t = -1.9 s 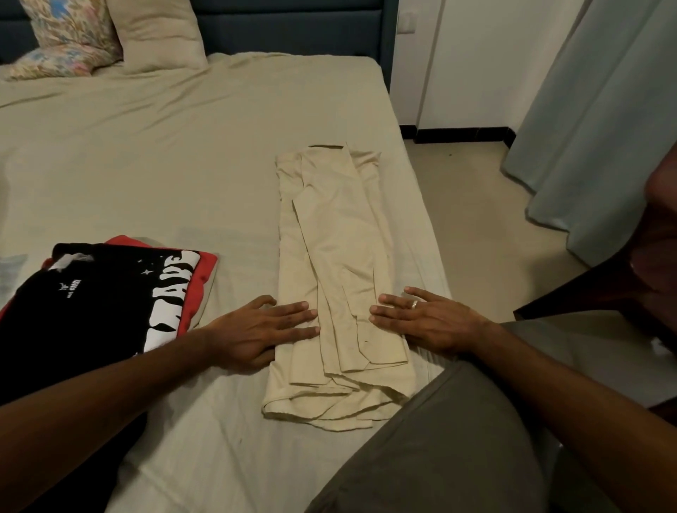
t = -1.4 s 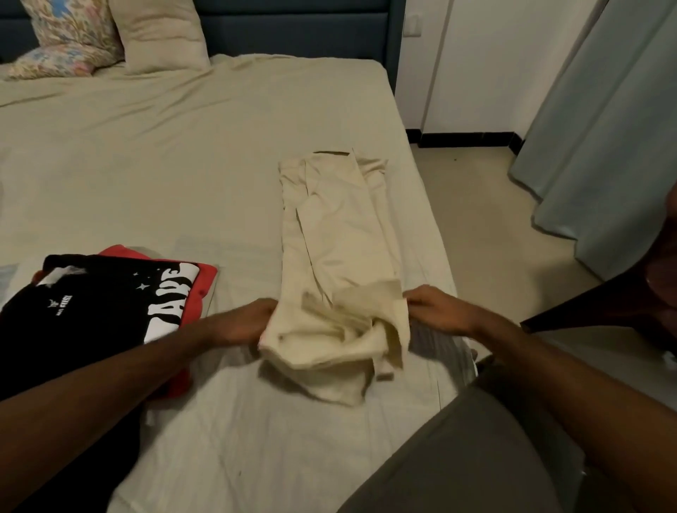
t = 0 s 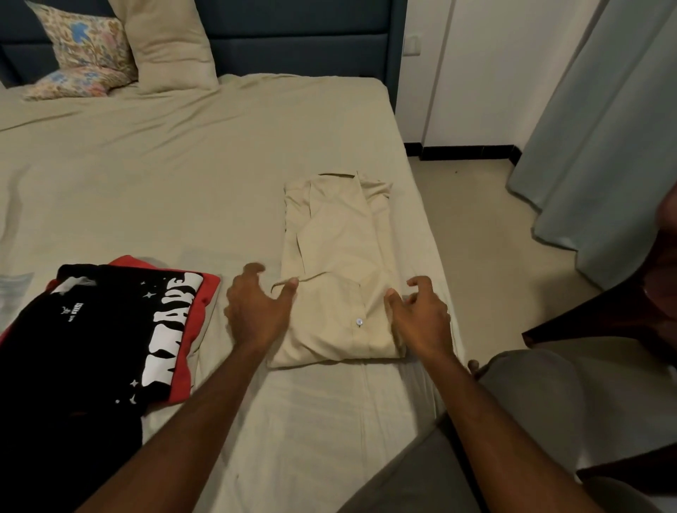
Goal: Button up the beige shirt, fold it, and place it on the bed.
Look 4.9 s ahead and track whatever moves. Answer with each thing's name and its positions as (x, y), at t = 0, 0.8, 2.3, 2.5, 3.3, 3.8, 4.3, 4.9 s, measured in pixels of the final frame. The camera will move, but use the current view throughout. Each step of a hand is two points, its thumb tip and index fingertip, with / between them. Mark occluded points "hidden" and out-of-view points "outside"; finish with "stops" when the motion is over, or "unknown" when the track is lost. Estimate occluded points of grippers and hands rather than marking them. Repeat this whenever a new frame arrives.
beige button-up shirt: (338, 273) (337, 268) (349, 272) (349, 279) (354, 274) (355, 254) (353, 259) (371, 218)
left hand: (295, 278)/(267, 271) (340, 317)/(330, 282) (295, 313)/(298, 310) (281, 282)/(291, 293) (298, 242)/(307, 258) (311, 210)/(310, 221) (316, 223)/(294, 218) (330, 192)/(332, 178)
right hand: (391, 291)/(406, 285) (370, 292)/(381, 286) (412, 296)/(414, 325) (423, 263)/(416, 287) (409, 246)/(405, 258) (399, 202)/(402, 212) (393, 220)/(410, 218) (413, 192)/(424, 197)

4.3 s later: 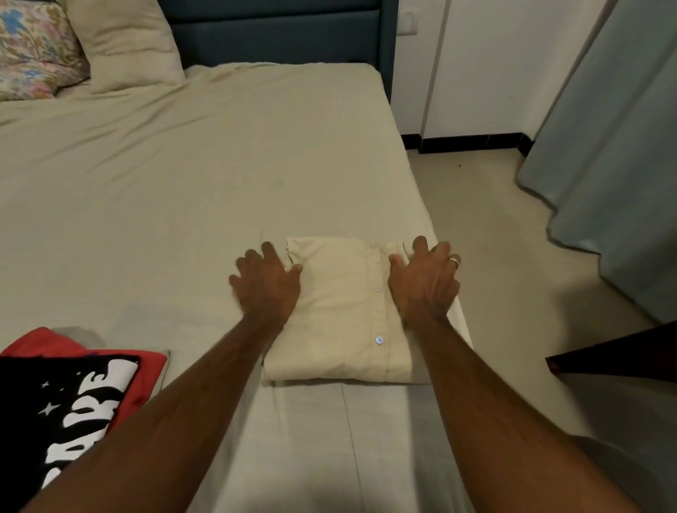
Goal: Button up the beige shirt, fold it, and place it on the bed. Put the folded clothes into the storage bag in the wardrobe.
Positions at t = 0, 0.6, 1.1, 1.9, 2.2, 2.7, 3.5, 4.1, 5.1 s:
beige button-up shirt: (347, 309) (367, 264) (346, 339) (303, 429) (308, 434) (185, 379) (25, 447) (8, 485) (6, 445)
left hand: (297, 264)/(267, 259) (309, 231)/(312, 212) (252, 345)/(260, 339) (229, 462)/(195, 443) (233, 493)/(231, 462) (25, 422)/(22, 386) outside (36, 465)/(31, 416) (583, 242)/(573, 256)
right hand: (396, 257)/(418, 253) (425, 234)/(442, 241) (360, 436)/(354, 430) (290, 472)/(306, 465) (354, 417)/(376, 400) (217, 413)/(241, 372) outside/(37, 402) (107, 418)/(136, 378) (613, 265)/(608, 269)

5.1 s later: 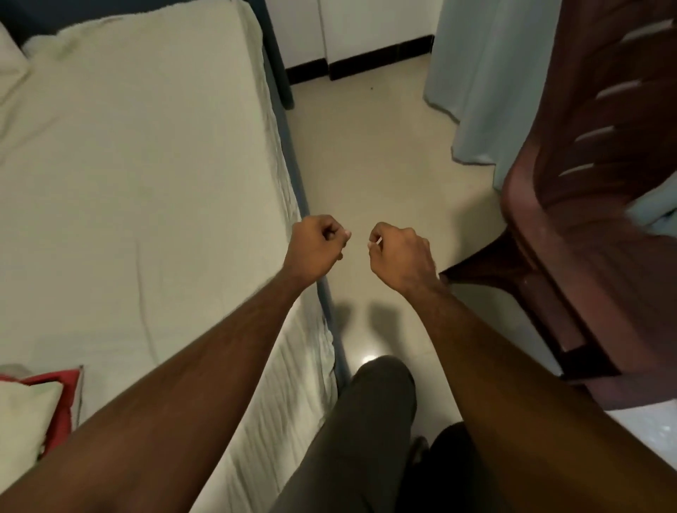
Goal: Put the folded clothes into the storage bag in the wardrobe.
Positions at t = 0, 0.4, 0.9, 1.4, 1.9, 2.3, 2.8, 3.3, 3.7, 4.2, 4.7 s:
left hand: (345, 234)/(340, 245) (276, 156)/(275, 179) outside/(18, 436) outside outside outside outside outside outside outside unknown
right hand: (374, 243)/(374, 245) (309, 163)/(310, 173) (78, 348)/(101, 359) outside outside outside outside outside outside outside unknown

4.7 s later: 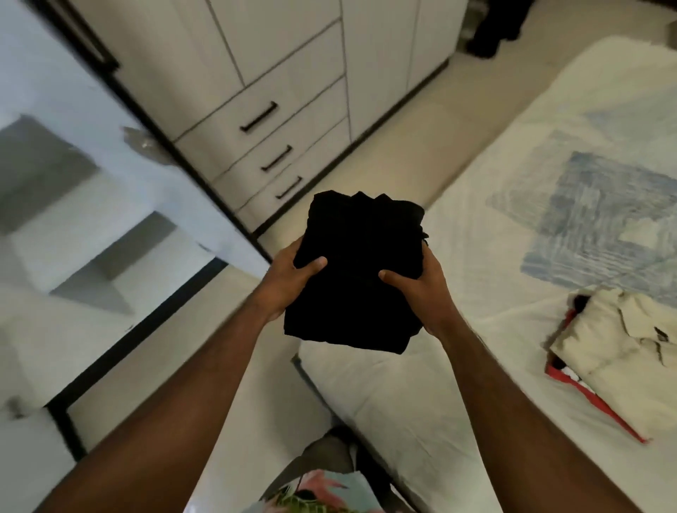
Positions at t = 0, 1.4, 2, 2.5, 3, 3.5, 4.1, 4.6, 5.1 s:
folded plain black clothes: (358, 272) outside outside outside outside outside outside outside outside
left hand: (330, 258)/(325, 232) outside outside outside outside outside outside outside outside
right hand: (379, 269)/(398, 235) outside outside outside outside outside outside outside outside

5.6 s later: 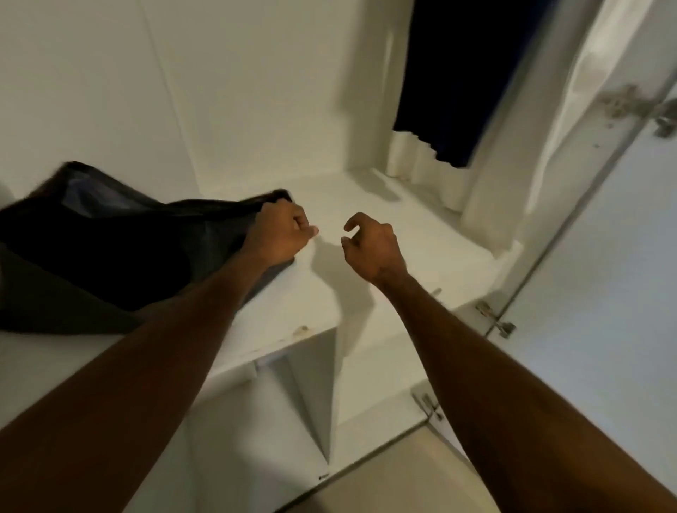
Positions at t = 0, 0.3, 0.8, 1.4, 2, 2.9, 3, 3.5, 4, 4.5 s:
left hand: (317, 233)/(305, 239) (482, 332)/(470, 340) outside outside outside outside outside outside outside outside
right hand: (346, 241)/(346, 233) (504, 338)/(502, 330) outside outside outside outside outside outside outside outside

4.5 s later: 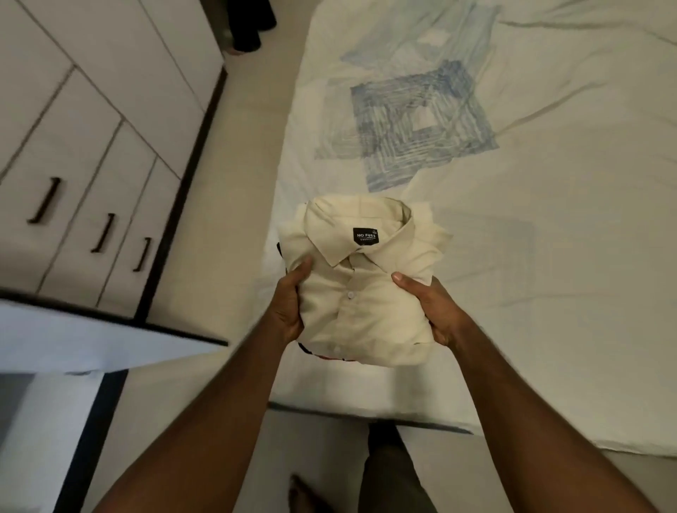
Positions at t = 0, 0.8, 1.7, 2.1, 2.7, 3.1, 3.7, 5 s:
beige button-up shirt: (362, 281) outside hidden hidden hidden hidden hidden hidden
stack of folded black printed and red T-shirts: (326, 356) outside hidden hidden hidden outside outside outside
right hand: (393, 276)/(389, 269) outside unknown

